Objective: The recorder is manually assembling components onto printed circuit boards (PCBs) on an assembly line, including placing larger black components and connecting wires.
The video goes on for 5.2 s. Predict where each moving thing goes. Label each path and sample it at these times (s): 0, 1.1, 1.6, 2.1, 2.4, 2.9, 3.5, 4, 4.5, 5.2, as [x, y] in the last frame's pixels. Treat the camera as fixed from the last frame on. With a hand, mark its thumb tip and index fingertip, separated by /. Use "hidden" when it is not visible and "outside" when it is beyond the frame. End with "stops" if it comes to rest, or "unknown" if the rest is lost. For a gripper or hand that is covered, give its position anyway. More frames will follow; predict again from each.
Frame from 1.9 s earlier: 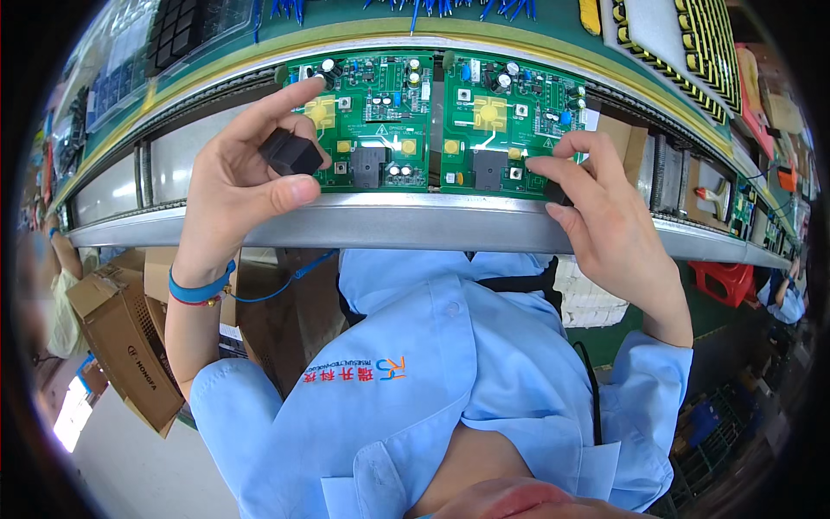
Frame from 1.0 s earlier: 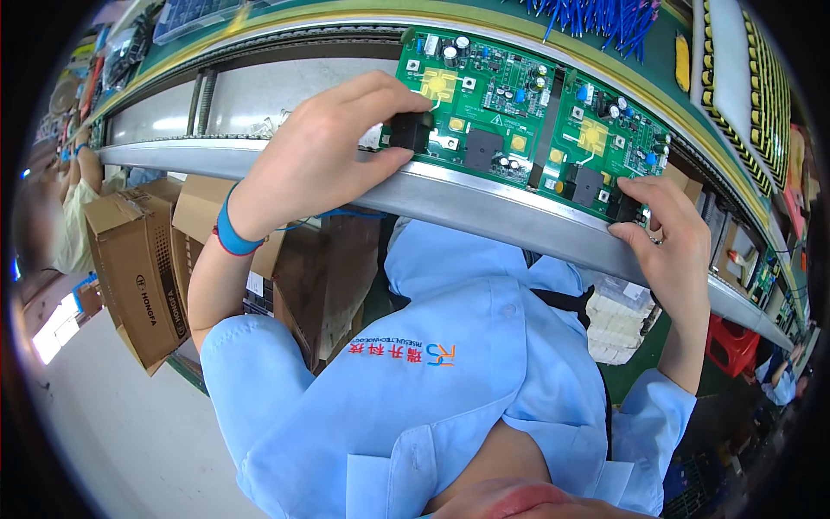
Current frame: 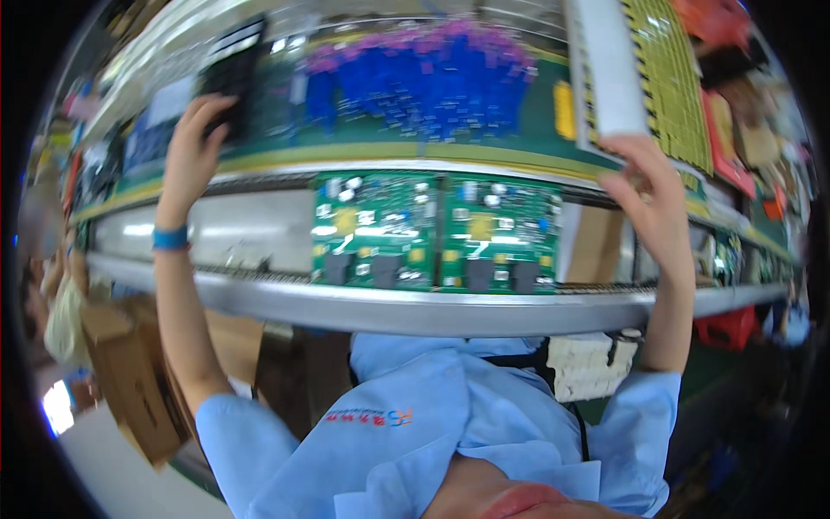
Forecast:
yellow and black transformer: hidden hidden hidden hidden [559, 206] [548, 205] [577, 212] stops
yellow and black transformer: hidden hidden hidden hidden [599, 212] [593, 207] [586, 201] [598, 213] [486, 213] [461, 193]
blue wire with ring terminal: hidden hidden hidden hidden hidden [467, 158] [445, 127] [426, 104] [514, 153] [514, 153]
left hand: [219, 130]/[231, 102] [293, 110]/[305, 91] [407, 66]/[431, 59] [406, 67]/[422, 67] [370, 21]/[386, 15] [448, 152]/[456, 143] [480, 142]/[475, 141] [462, 198]/[478, 185] [401, 179]/[413, 120] [361, 159]/[357, 161]
right hand: [606, 179]/[606, 143] outside outside [695, 65]/[674, 53] [562, 228]/[558, 191] [558, 222]/[553, 193] [574, 222]/[565, 184] [587, 236]/[578, 206] [507, 226]/[478, 189] [476, 204]/[447, 169]

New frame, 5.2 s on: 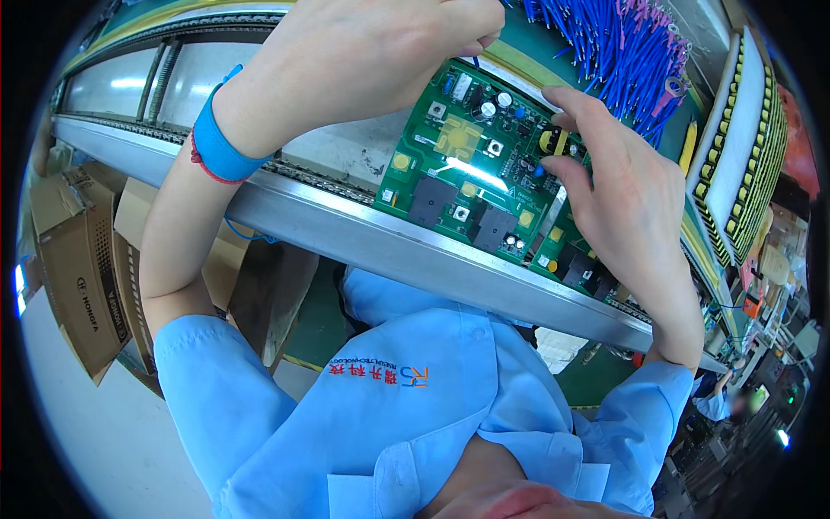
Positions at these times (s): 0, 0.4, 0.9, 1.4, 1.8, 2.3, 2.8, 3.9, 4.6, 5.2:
green circuit board panel: [545, 208] [545, 208] [545, 208] [545, 208] [545, 208] [545, 208] [559, 206] [690, 313] [717, 331] hidden
blue wire with ring terminal: [476, 60] [478, 67] [488, 32] outside [467, 3] [432, 10] [432, 10] [432, 10] hidden hidden
blue wire with ring terminal: [532, 65] [532, 65] [532, 65] [576, 107] [576, 119] [626, 53] hidden hidden hidden hidden
left hand: [451, 39]/[453, 37] [460, 39]/[456, 44] [461, 41]/[455, 41] [457, 64]/[445, 61] [501, 54]/[505, 50] [369, 54]/[383, 51] [354, 119]/[377, 128] [382, 147]/[397, 142] [447, 175]/[454, 160] [500, 174]/[498, 162]
right hand: [559, 160]/[557, 107] [565, 161]/[562, 109] [687, 143]/[693, 115] [604, 100]/[598, 90] [594, 107]/[601, 105] [640, 70]/[635, 63] [582, 253]/[574, 227] [602, 267]/[607, 260] [680, 290]/[691, 293] [648, 205]/[653, 191]

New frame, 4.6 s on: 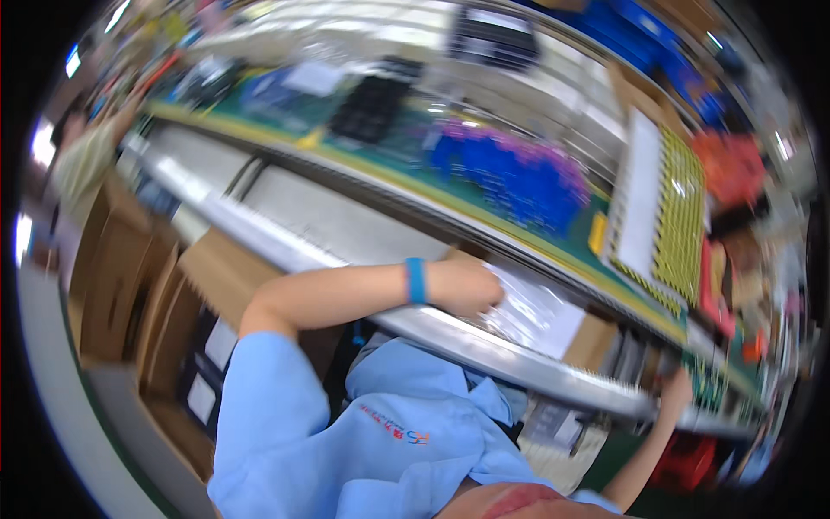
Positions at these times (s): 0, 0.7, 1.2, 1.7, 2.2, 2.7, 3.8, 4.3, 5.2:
green circuit board panel: hidden hidden [104, 159] [104, 159] [104, 159] [104, 159] [232, 157] [220, 175] [482, 280]
left hand: [479, 312]/[483, 304] [512, 311]/[510, 304] [498, 306]/[492, 297] [499, 306]/[497, 297] [493, 304]/[493, 296] [498, 305]/[495, 295] [196, 145]/[194, 140] [187, 163]/[184, 164] [407, 296]/[413, 269]
right hand: [663, 376]/[674, 374] [609, 305]/[609, 295] [543, 312]/[536, 302] unknown

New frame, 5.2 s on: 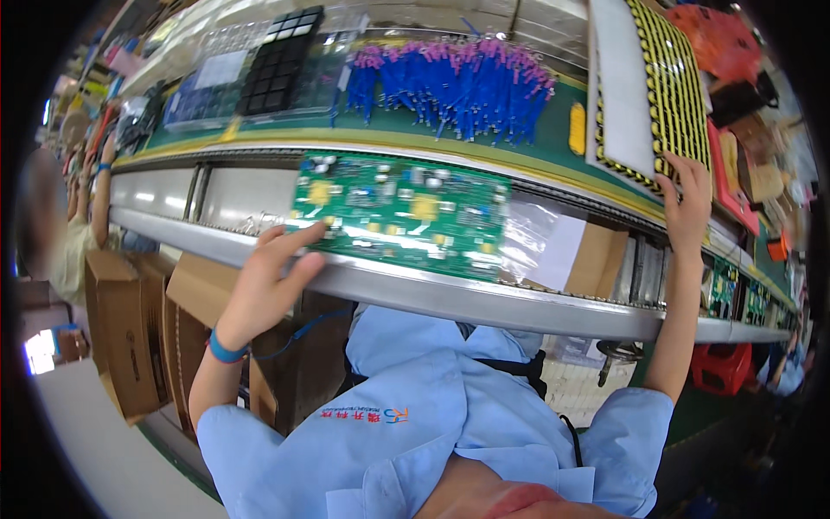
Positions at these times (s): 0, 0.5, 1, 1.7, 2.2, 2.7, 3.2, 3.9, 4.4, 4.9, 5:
green circuit board panel: [399, 214] [452, 221] stops
yellow and black transformer: hidden [663, 166] [636, 166] [545, 206] stops
yellow and black transformer: hidden hidden [629, 187] [606, 191] [587, 194] [593, 198] [473, 197] [429, 181] stops
blue wire with ring terminal: hidden hidden hidden hidden hidden hidden hidden [342, 144] [354, 160] [346, 148] [344, 146]
left hand: [317, 258]/[321, 227] [368, 94]/[397, 83] [392, 77]/[392, 70] [387, 21]/[403, 13] [483, 146]/[483, 145] [481, 156]/[483, 152] [434, 107]/[456, 59] [350, 129]/[334, 129] [340, 145]/[335, 152] [358, 146]/[351, 152] [361, 137]/[355, 142]
right hand: [665, 177]/[670, 153] [668, 175]/[672, 154] [634, 181]/[631, 155] [550, 223]/[554, 195] [578, 208]/[569, 187] [582, 213]/[576, 192] [495, 206]/[472, 180] [452, 193]/[416, 155] [459, 192]/[427, 138] [476, 205]/[451, 152] [476, 202]/[451, 150]

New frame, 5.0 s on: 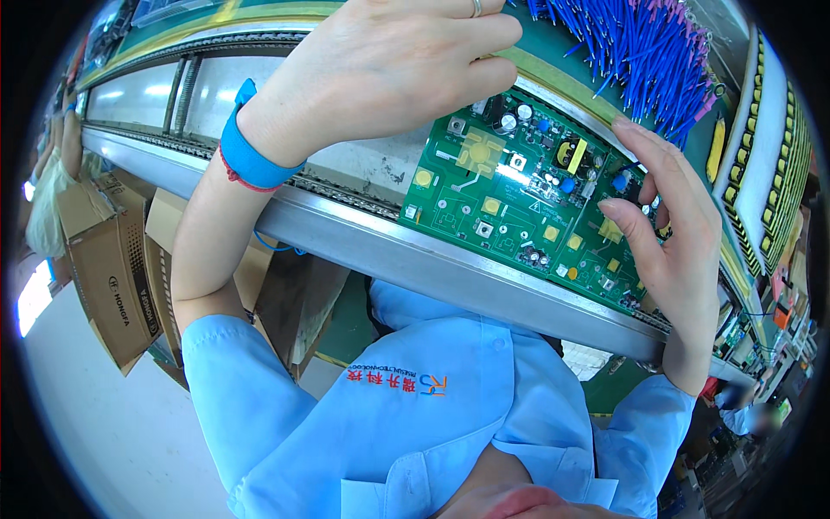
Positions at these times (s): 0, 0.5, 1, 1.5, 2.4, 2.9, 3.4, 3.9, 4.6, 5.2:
blue wire with ring terminal: [461, 53] [450, 29] stops
black relay: hidden hidden hidden outside [681, 230] [595, 267] stops
black relay: hidden hidden hidden hidden [714, 260] [604, 293] [649, 302] [651, 308] [621, 284] [622, 283]
black relay: hidden hidden hidden hidden outside [415, 93] [514, 219] [512, 238] [521, 244] [521, 244]
black relay: hidden hidden hidden hidden hidden [342, 95] [454, 201] [449, 194] [440, 182] [443, 192]
left hand: [493, 48]/[480, 53] outside outside outside unknown
right hand: [616, 206]/[621, 130] [661, 176]/[667, 97] outside outside [665, 294]/[689, 201] [589, 294]/[601, 252] [613, 313]/[628, 277] [633, 341]/[650, 292] [615, 310]/[637, 270] [673, 267]/[695, 235]

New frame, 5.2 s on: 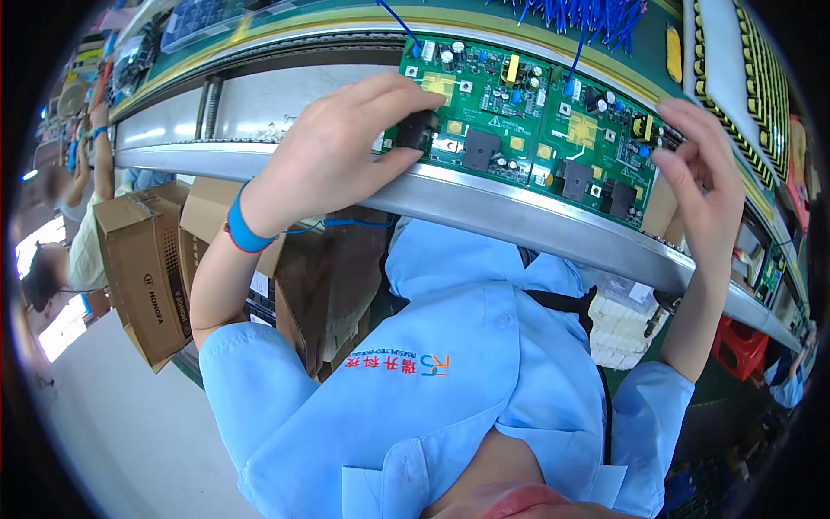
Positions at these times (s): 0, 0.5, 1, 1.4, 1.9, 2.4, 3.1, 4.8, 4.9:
green circuit board panel: [538, 127] [538, 127] [554, 138] [679, 191] [749, 252] [764, 271] hidden [795, 313] [795, 313]
black relay: [416, 131] [407, 143] [433, 142] [433, 142] [433, 142] hidden hidden hidden hidden
left hand: [400, 154]/[436, 105] [400, 164]/[428, 116] [418, 91]/[407, 98] [595, 141]/[563, 135] [574, 151]/[566, 143] [553, 147]/[537, 141] [566, 153]/[545, 147] [524, 143]/[509, 127] [511, 138]/[506, 121]
right hand: [657, 159]/[662, 117] [658, 143]/[661, 108] [636, 160]/[643, 123] [564, 213]/[563, 197] [662, 222]/[671, 223] [707, 238]/[715, 222] [757, 257]/[761, 255] [608, 169]/[612, 153] [599, 163]/[605, 152]

